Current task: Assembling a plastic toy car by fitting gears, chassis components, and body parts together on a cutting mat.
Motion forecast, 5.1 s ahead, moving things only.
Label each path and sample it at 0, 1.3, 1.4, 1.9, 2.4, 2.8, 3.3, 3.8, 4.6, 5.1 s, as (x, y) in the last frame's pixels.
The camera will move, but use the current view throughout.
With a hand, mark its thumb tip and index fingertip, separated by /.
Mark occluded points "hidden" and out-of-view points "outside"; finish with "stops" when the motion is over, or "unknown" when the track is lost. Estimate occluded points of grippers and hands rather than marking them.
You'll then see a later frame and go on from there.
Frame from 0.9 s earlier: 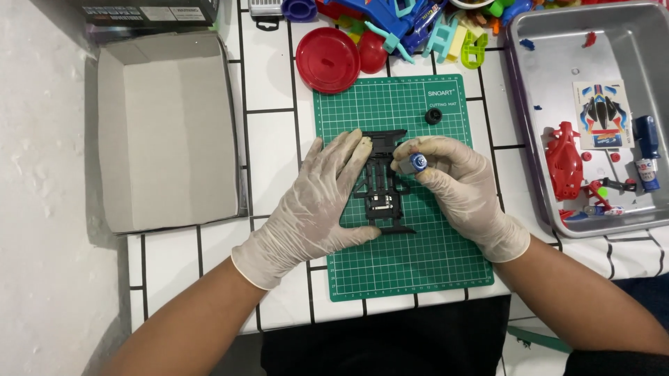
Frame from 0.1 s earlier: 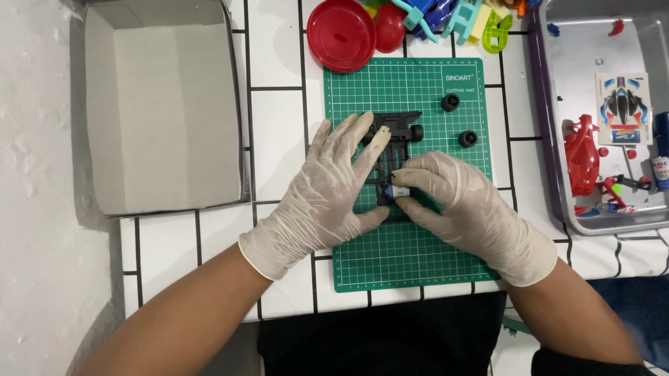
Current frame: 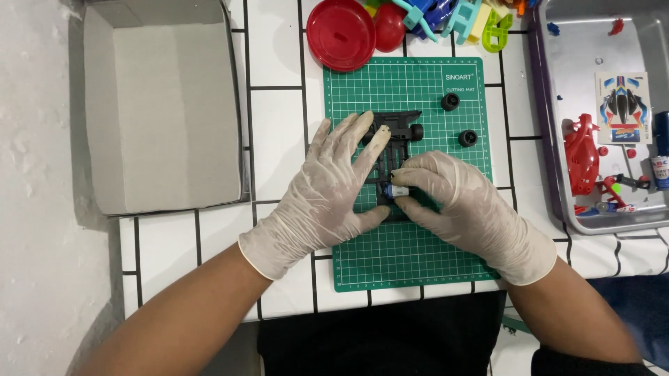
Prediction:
left hand: (392, 211)/(388, 130) (393, 210)/(386, 130) (393, 209)/(386, 130) (392, 209)/(385, 130) (392, 210)/(385, 129) (390, 209)/(388, 129) (392, 211)/(394, 125) (381, 163)/(376, 104) (373, 157)/(383, 115) (386, 169)/(403, 130)
right hand: (397, 196)/(394, 175) (397, 190)/(393, 181) (397, 191)/(392, 180) (397, 195)/(393, 181) (413, 191)/(401, 172) (427, 200)/(402, 189) (465, 189)/(469, 167) (462, 150)/(474, 127) (434, 132)/(441, 90) (431, 147)/(429, 119)

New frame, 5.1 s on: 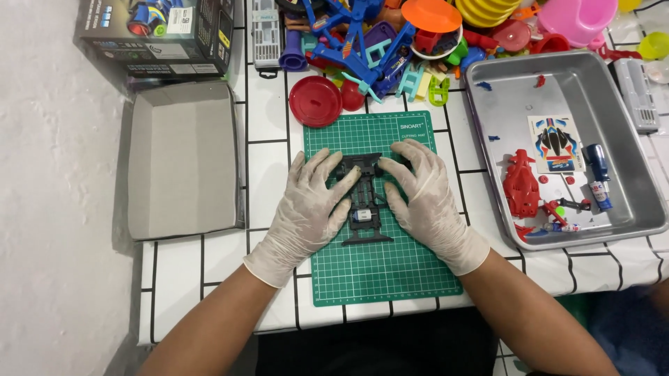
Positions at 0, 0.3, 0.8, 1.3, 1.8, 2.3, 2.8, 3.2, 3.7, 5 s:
red car body shell: (521, 185) (521, 185) (521, 185) (521, 185) (523, 190) (428, 235) (381, 209) (391, 203) (408, 205) (420, 219)
small red spoiler piece: (553, 211) (553, 211) (553, 211) (553, 211) (553, 211) (553, 211) (550, 211) (513, 217) (432, 246) (431, 242)
left hand: (351, 200)/(361, 168) (356, 202)/(364, 167) (356, 210)/(345, 153) (354, 203)/(337, 149) (352, 201)/(332, 148) (440, 253)/(439, 223) (387, 225)/(394, 201) (398, 221)/(404, 195) (425, 236)/(422, 197) (426, 253)/(428, 214)
right hand: (388, 182)/(380, 159) (408, 175)/(407, 144) (410, 171)/(427, 185) (539, 210)/(537, 167) (521, 221)/(515, 177) (431, 278)/(451, 229) (547, 216)/(552, 209) (511, 227)/(518, 217) (434, 253)/(433, 248) (432, 246)/(451, 230)

